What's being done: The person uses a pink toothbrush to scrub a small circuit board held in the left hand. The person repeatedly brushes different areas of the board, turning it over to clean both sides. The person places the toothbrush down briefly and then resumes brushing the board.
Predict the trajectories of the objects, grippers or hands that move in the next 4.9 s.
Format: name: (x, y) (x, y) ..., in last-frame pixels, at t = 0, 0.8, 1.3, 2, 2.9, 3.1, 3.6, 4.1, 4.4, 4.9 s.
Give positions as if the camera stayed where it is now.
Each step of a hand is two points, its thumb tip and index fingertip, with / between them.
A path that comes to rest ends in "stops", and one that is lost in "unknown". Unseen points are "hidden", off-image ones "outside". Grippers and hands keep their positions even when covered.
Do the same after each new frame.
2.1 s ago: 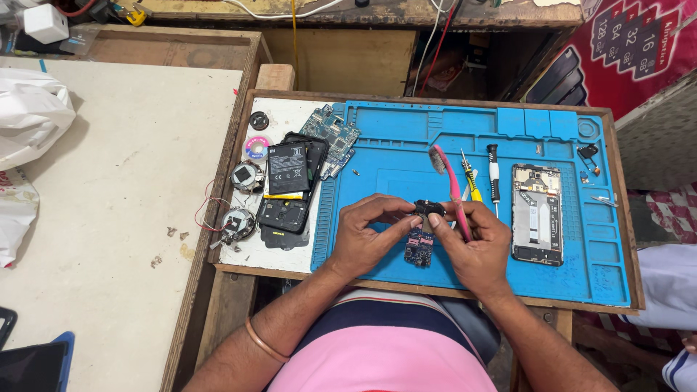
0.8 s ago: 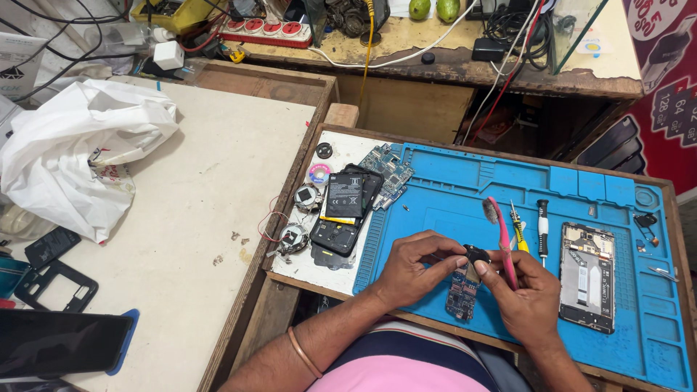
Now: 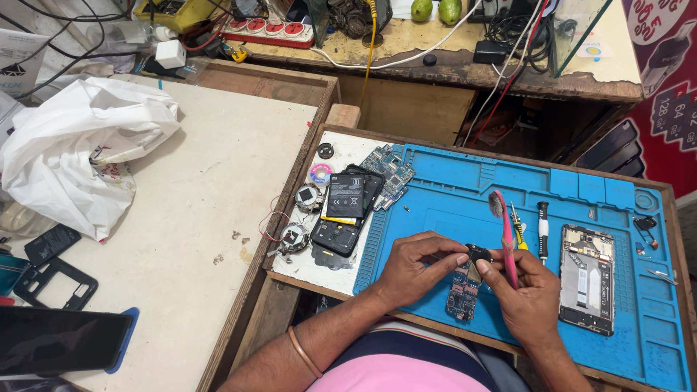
pink toothbrush: (507, 241) (504, 241) (507, 233) (493, 232) (509, 241) (507, 242) (500, 248) (493, 256) (497, 248) (524, 229)
small narrow blue circuit board with black end: (466, 284) (465, 284) (468, 284) (477, 286) (459, 277) (457, 278) (458, 273) (455, 273) (456, 271) (475, 271)
right hand: (485, 267)/(489, 258) (482, 269)/(487, 258) (484, 264)/(486, 248) (482, 262)/(470, 247) (484, 268)/(486, 258) (481, 270)/(488, 258) (475, 273)/(485, 261) (471, 278)/(481, 262) (480, 272)/(486, 257) (496, 255)/(497, 247)

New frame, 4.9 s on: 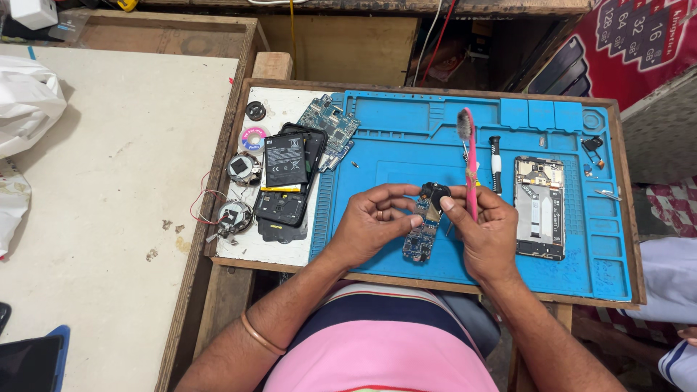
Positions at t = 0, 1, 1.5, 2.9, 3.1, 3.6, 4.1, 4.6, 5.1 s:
pink toothbrush: (472, 171) (468, 170) (445, 204) (459, 218) (441, 219) (443, 217) (459, 219) (460, 227) (453, 227)
small narrow blue circuit board with black end: (426, 222) (417, 215) (402, 203) stops
left hand: (415, 222)/(419, 191) (410, 216)/(412, 190) (395, 204)/(385, 163) (394, 201)/(392, 183) (395, 201)/(393, 185) (395, 204)/(391, 187) (394, 201)/(389, 185) stops
right hand: (445, 202)/(446, 194) (460, 194)/(453, 189) (464, 211)/(464, 208) (476, 222)/(482, 212) (458, 224)/(466, 213) (459, 221)/(466, 215) (474, 221)/(479, 214) (480, 233)/(484, 221) (471, 232)/(473, 226)

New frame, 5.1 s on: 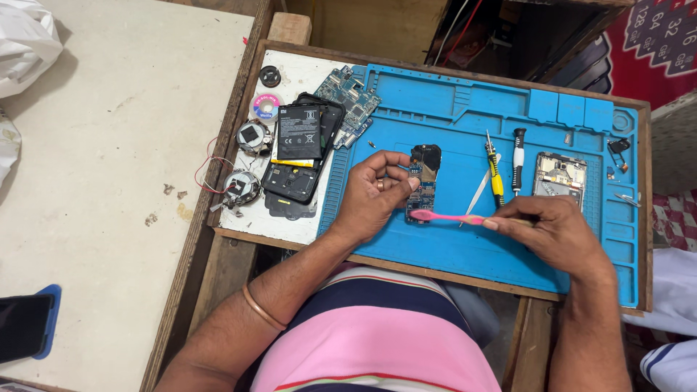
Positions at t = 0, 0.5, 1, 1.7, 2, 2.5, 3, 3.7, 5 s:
pink toothbrush: (472, 219) (475, 224) (459, 225) (486, 220) (463, 226) (486, 206) (479, 208) (479, 210) (490, 219)
small narrow blue circuit board with black end: (423, 184) (422, 185) (421, 182) (421, 181) (422, 182) (422, 183) (421, 185) (424, 189) (412, 172)
left hand: (415, 182)/(413, 166) (415, 181)/(412, 162) (414, 179)/(409, 160) (413, 180)/(410, 160) (414, 181)/(412, 161) (414, 182)/(412, 162) (413, 183)/(412, 164) (416, 187)/(414, 166) (404, 172)/(398, 155)
right hand: (491, 225)/(493, 219) (491, 235)/(503, 218) (475, 235)/(487, 221) (507, 226)/(511, 215) (481, 233)/(486, 222) (506, 212)/(512, 203) (497, 214)/(504, 204) (496, 212)/(500, 205) (505, 230)/(516, 216)

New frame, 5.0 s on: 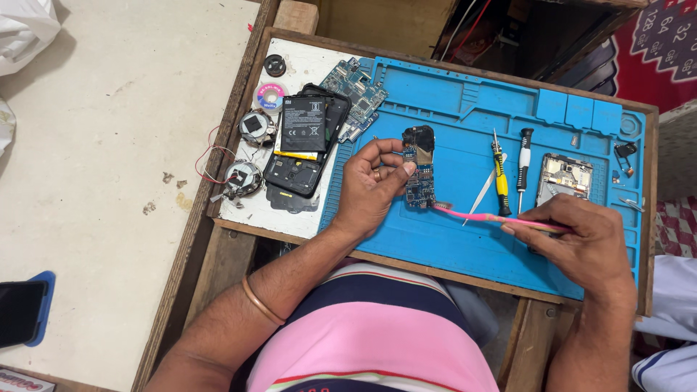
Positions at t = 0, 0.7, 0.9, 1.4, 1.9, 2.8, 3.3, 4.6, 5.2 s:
pink toothbrush: (497, 219) (490, 222) (493, 221) (474, 225) (476, 229) (473, 231) (470, 231) (476, 218) (467, 216)
small narrow blue circuit board with black end: (419, 168) (420, 169) (418, 168) (423, 173) (430, 183) stops
left hand: (411, 167)/(406, 150) (414, 169)/(409, 149) (412, 166)/(407, 149) (415, 171)/(410, 151) (421, 179)/(421, 159) (425, 187)/(426, 165) stops
right hand: (512, 230)/(523, 217) (509, 233)/(518, 218) (514, 232)/(521, 218) (493, 234)/(499, 222) (495, 237)/(501, 223) (495, 237)/(503, 224) (488, 240)/(499, 224) (497, 223)/(509, 212) (488, 221)/(500, 213)

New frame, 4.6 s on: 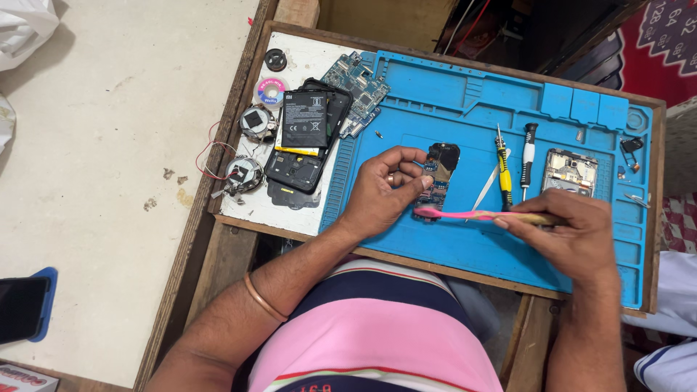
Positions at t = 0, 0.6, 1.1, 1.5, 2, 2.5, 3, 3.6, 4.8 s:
pink toothbrush: (480, 215) (472, 212) (502, 217) (523, 204) (470, 214) (498, 206) (474, 217) (485, 217) (497, 187)
right hand: (502, 219)/(514, 208) (493, 217)/(505, 209) (524, 220)/(538, 209) (547, 206)/(558, 202) (489, 220)/(498, 211) (520, 212)/(531, 203) (495, 223)/(505, 211) (508, 220)/(519, 210) (509, 192)/(523, 185)

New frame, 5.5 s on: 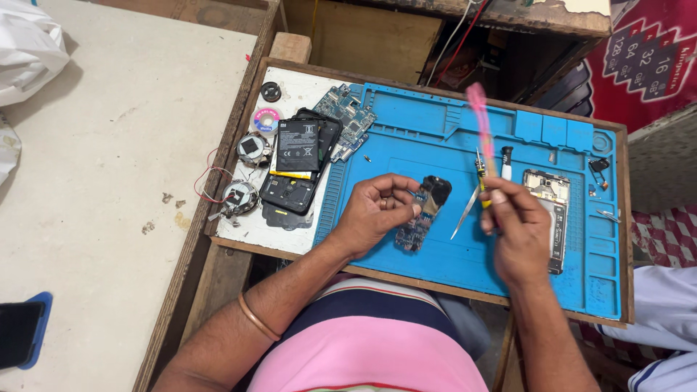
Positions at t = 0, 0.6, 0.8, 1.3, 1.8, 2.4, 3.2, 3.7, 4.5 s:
pink toothbrush: (487, 147) (443, 165) stops
small narrow blue circuit board with black end: (421, 213) (432, 230) (430, 230) (435, 219) (428, 228) (431, 227) (434, 225) (431, 228) (428, 230)
left hand: (414, 211)/(418, 191) (425, 230)/(431, 190) (425, 229)/(434, 184) (431, 218)/(436, 189) (425, 212)/(428, 195) (427, 212)/(429, 193) (426, 214)/(428, 201) stops
right hand: (494, 194)/(486, 181) (461, 203)/(451, 204) (457, 203)/(447, 201) (456, 201)/(444, 200) (442, 210)/(434, 213) (446, 210)/(439, 212) (446, 214)/(441, 207) (442, 216)/(437, 209) (438, 217)/(432, 209)

